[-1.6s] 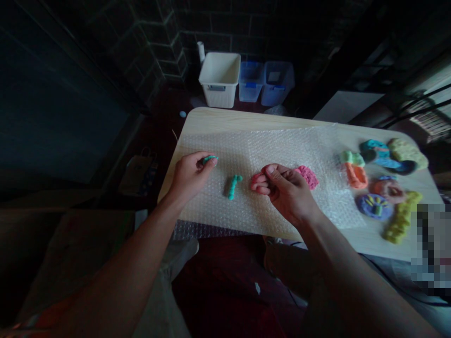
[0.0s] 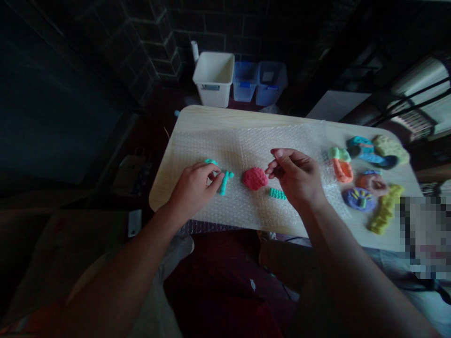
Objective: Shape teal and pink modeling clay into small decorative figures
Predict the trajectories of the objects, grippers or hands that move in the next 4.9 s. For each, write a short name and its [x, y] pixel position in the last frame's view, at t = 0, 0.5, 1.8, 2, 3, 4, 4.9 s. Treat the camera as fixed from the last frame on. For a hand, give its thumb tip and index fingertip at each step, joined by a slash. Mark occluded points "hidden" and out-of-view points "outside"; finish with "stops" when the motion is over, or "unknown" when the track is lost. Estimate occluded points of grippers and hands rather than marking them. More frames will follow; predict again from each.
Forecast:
teal beaded clay stem: [225, 182] [227, 177] [222, 172] stops
small teal clay bit: hidden [264, 168] [252, 171] [251, 169] hidden hidden [253, 167]
left hand: [222, 174]/[221, 176] [230, 179]/[229, 182] [229, 171]/[221, 163] stops
right hand: [276, 149]/[274, 156] [266, 170]/[255, 163] [246, 178]/[246, 169] [245, 173]/[243, 170] [244, 175]/[241, 171] [256, 156]/[254, 169] [246, 170]/[246, 166]

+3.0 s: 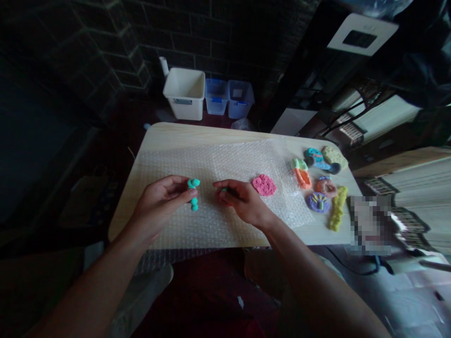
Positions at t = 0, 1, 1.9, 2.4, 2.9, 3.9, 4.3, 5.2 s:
right hand: [216, 194]/[213, 189] [225, 176]/[226, 188] [217, 189]/[218, 184] [213, 197]/[221, 191] [213, 196]/[221, 191] [214, 190]/[220, 194] [216, 185]/[216, 198] [214, 191]/[219, 190]

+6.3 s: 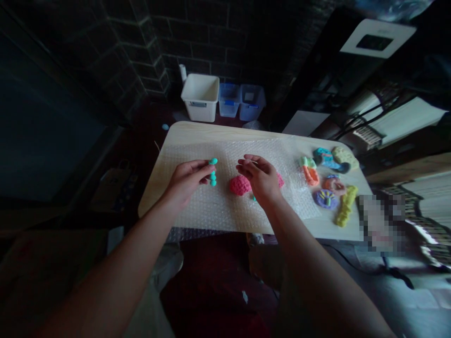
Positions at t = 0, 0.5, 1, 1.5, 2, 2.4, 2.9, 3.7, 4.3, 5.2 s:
teal beaded clay stem: [213, 172] [213, 167] [217, 165] [208, 169] [215, 166] [209, 161] [209, 161] [209, 160] [209, 160] [218, 165]
small teal clay bit: hidden [237, 167] hidden hidden hidden [245, 157] [233, 167] [232, 164] [238, 165] [232, 162]
left hand: [220, 166]/[216, 165] [219, 160]/[217, 159] [222, 158]/[219, 157] [213, 163]/[208, 161] [220, 159]/[215, 157] [212, 155]/[209, 154] [213, 154]/[208, 153] [213, 152]/[208, 151] [214, 152]/[209, 153] [223, 166]/[217, 160]
right hand: [243, 158]/[246, 157] [230, 167]/[235, 167] [233, 156]/[238, 161] [244, 152]/[242, 153] [249, 156]/[250, 161] [237, 157]/[242, 158] [228, 170]/[231, 168] [234, 166]/[226, 155] [241, 156]/[228, 173] [231, 164]/[232, 160]

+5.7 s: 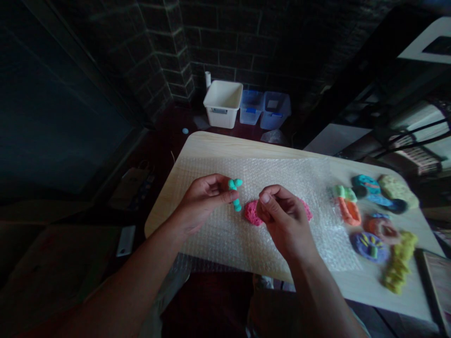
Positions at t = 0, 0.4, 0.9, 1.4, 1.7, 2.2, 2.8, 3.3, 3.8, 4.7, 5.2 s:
teal clay lump: hidden hidden hidden hidden hidden hidden hidden hidden hidden [213, 192] [229, 196]
teal beaded clay stem: [235, 194] [239, 197] [242, 201] [243, 203] [244, 203] [244, 205] [243, 207] [241, 211] [242, 210] [222, 227] [222, 227]
small teal clay bit: [255, 195] [256, 195] [248, 197] [246, 198] [247, 198] [247, 198] [248, 200] [248, 203] [248, 203] hidden hidden
left hand: [242, 195]/[233, 186] [245, 202]/[235, 191] [248, 208]/[235, 196] [249, 209]/[239, 198] [250, 213]/[240, 199] [250, 208]/[243, 193] [247, 197]/[247, 187] [248, 201]/[250, 191] [249, 199]/[251, 191] [215, 195]/[219, 190] [236, 203]/[237, 190]
right hand: [260, 194]/[262, 201] [249, 202]/[256, 196] [243, 207]/[250, 199] [247, 203]/[250, 197] [246, 203]/[248, 198] [246, 204]/[247, 196] [253, 208]/[257, 182] [249, 210]/[247, 194] [249, 210]/[249, 196] [236, 213]/[231, 208] [237, 210]/[234, 193]

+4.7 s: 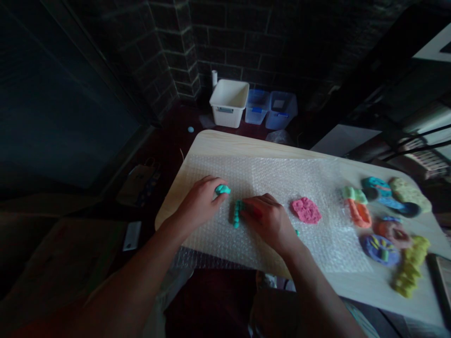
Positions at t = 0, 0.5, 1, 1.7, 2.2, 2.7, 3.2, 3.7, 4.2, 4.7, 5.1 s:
teal clay lump: [223, 190] [241, 194] [246, 199] [251, 205] [247, 202] [252, 202] [251, 204] [247, 205] [247, 204] [247, 203] [225, 177]
small teal clay bit: hidden hidden hidden hidden hidden hidden [268, 212] [267, 216] [268, 217] [266, 215] [284, 215]
left hand: [224, 193]/[228, 189] [248, 201]/[248, 188] [258, 213]/[253, 195] [264, 217]/[259, 209] [258, 211]/[261, 205] [268, 213]/[262, 204] [266, 213]/[261, 210] [260, 211]/[257, 207] [262, 211]/[257, 207] [256, 207]/[255, 206] [232, 178]/[229, 174]
right hand: [244, 211]/[239, 206] [249, 208]/[245, 191] [252, 210]/[248, 200] [261, 213]/[256, 210] [263, 215]/[252, 205] [260, 210]/[258, 205] [259, 214]/[262, 214] [261, 215]/[256, 214] [257, 216]/[257, 216] [255, 214]/[252, 212] [266, 217]/[268, 212]

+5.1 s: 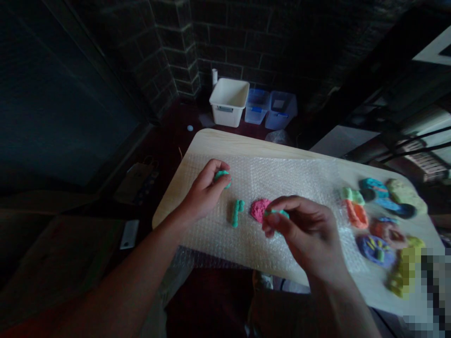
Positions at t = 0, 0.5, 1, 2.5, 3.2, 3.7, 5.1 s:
teal clay lump: [223, 176] [225, 182] stops
small teal clay bit: [281, 214] [293, 197] [301, 184] [292, 199] hidden hidden [249, 229]
left hand: [230, 176]/[228, 173] [229, 187]/[231, 181] [226, 181]/[227, 175] [233, 186]/[235, 188] [312, 266]/[319, 274] [325, 284]/[331, 296] [249, 245]/[245, 234]
right hand: [263, 216]/[266, 212] [289, 187]/[290, 196] [301, 183]/[291, 177] [281, 200]/[279, 193] [304, 193]/[309, 205] [324, 219]/[317, 211] [248, 236]/[237, 223]

